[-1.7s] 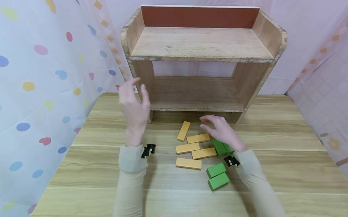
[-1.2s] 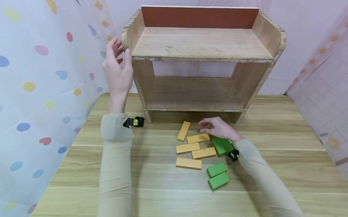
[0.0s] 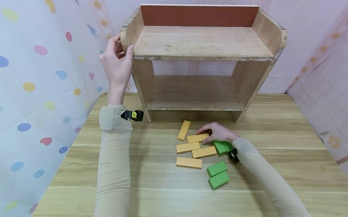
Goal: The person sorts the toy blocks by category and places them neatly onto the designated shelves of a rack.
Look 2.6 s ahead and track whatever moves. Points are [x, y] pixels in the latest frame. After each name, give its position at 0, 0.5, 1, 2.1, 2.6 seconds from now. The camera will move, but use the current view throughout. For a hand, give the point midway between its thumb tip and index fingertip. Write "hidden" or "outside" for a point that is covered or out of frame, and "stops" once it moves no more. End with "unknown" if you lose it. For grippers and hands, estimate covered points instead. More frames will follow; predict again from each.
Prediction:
yellow wooden block: [198, 138] [198, 135] [198, 127] [204, 103] [213, 82]
right hand: [190, 138] [191, 136] [191, 129] [200, 106] [211, 86]

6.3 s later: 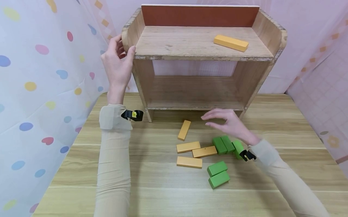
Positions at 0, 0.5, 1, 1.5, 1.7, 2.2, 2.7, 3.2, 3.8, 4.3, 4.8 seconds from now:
yellow wooden block: [204, 152] [204, 152] [204, 152] [204, 152] [204, 151] [204, 151] [203, 147] [203, 131] [211, 102] [219, 73] [218, 47]
right hand: [197, 123] [194, 142] [196, 149] [194, 152] [196, 153] [196, 151] [195, 147] [197, 132] [206, 105] [215, 77] [214, 50]

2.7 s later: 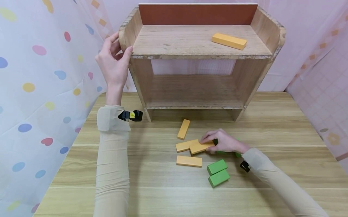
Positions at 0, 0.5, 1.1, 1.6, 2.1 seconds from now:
yellow wooden block: [202, 146] [202, 130] [210, 101] [217, 72] [216, 45]
right hand: [195, 147] [196, 132] [205, 104] [213, 76] [212, 48]

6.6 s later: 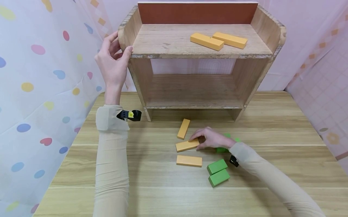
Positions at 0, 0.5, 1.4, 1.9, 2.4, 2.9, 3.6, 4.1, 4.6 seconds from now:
yellow wooden block: [188, 145] [188, 145] [188, 127] [192, 104] [196, 78] [197, 48] [190, 45] [189, 45] [187, 44]
right hand: [184, 145] [184, 144] [187, 129] [193, 107] [197, 84] [198, 56] [188, 49] [187, 48] [183, 47]

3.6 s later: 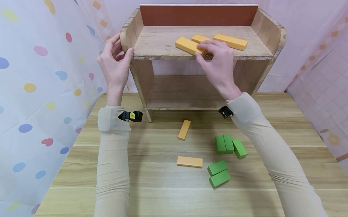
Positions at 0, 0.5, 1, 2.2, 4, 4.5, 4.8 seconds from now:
yellow wooden block: [190, 162] [190, 162] [190, 162] [190, 162] [190, 161] [190, 153] [191, 142]
right hand: [189, 50] [188, 50] [184, 48] [188, 104] [184, 163] [185, 152] [186, 144]

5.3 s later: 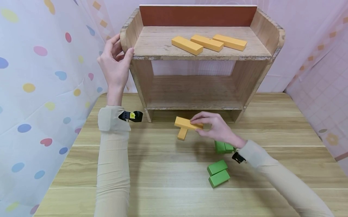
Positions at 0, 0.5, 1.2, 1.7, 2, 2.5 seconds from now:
yellow wooden block: [189, 124] [189, 95] [191, 53] [192, 50] [191, 49] hidden
right hand: [185, 126] [186, 99] [189, 59] [187, 50] [190, 52] unknown

